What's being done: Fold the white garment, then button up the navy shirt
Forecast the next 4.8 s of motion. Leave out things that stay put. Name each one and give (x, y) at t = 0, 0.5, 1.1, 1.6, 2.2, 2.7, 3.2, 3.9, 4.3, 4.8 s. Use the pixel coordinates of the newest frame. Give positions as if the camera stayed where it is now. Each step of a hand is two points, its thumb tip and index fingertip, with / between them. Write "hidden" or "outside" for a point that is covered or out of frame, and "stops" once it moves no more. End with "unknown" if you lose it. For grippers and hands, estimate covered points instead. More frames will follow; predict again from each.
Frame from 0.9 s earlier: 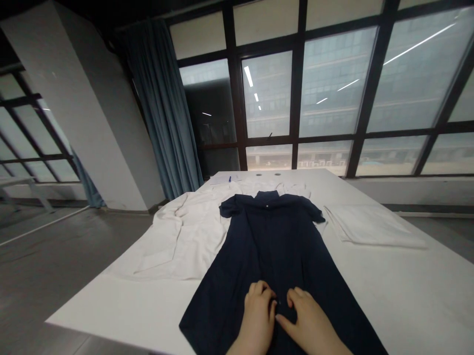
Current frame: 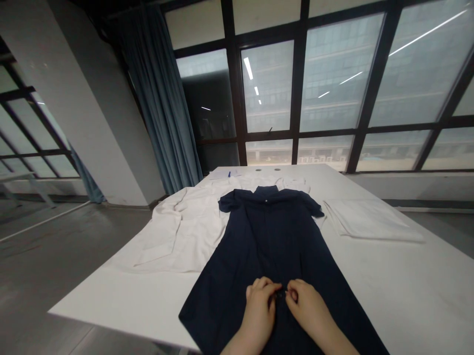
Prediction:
left hand: (274, 296)/(285, 289) (278, 298)/(285, 298) (277, 291)/(281, 294) (279, 290)/(282, 291) (282, 286)/(282, 293) (278, 294)/(283, 294) (276, 288)/(278, 286) (276, 286)/(274, 286) (275, 286)/(278, 288) (281, 289)/(288, 284)
right hand: (291, 291)/(289, 301) (294, 291)/(291, 296) (294, 292)/(285, 295) (292, 281)/(283, 284) (285, 293)/(280, 292) (291, 296)/(282, 292) (283, 292)/(280, 287) (282, 289)/(281, 289) (283, 288)/(280, 287) (285, 285)/(283, 284)

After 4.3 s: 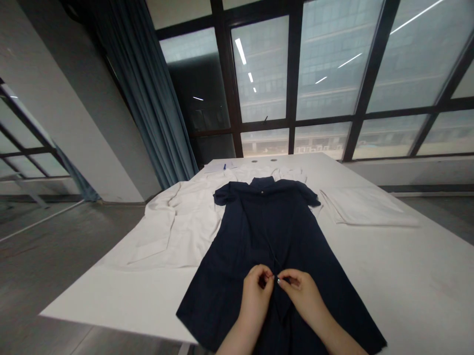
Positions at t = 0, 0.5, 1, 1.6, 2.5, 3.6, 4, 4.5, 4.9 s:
left hand: (271, 278)/(274, 279) (277, 281)/(284, 276) (276, 278)/(275, 275) (277, 275)/(277, 275) (275, 274)/(276, 277) (277, 277)/(280, 279) (272, 275)/(273, 279) (247, 293)/(248, 268) (235, 321)/(232, 287)
right hand: (279, 280)/(276, 279) (280, 277)/(279, 275) (279, 275)/(278, 274) (280, 274)/(279, 275) (279, 275)/(276, 272) (283, 274)/(289, 272) (281, 278)/(290, 280) (295, 293)/(287, 273) outside/(266, 310)

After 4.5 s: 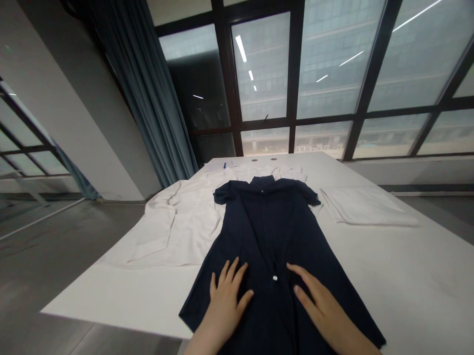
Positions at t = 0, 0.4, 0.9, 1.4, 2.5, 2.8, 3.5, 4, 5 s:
navy short-sleeved shirt: (270, 244) (270, 244) (267, 247) (269, 249) (266, 227) (266, 224) (266, 225) (267, 220) (269, 219)
left hand: (247, 291)/(248, 266) (235, 319)/(233, 285) (187, 289)/(188, 294) (185, 292)/(181, 301) (226, 191)/(216, 187) (220, 184)/(221, 184) (236, 182)/(236, 181) (247, 182)/(247, 181) (222, 192)/(218, 192)
right hand: (295, 291)/(287, 272) (276, 354)/(265, 307) (350, 293)/(350, 298) (366, 310)/(383, 323) (302, 194)/(313, 183) (313, 182)/(312, 182) (288, 181)/(289, 175) (283, 180)/(282, 179) (313, 190)/(316, 190)

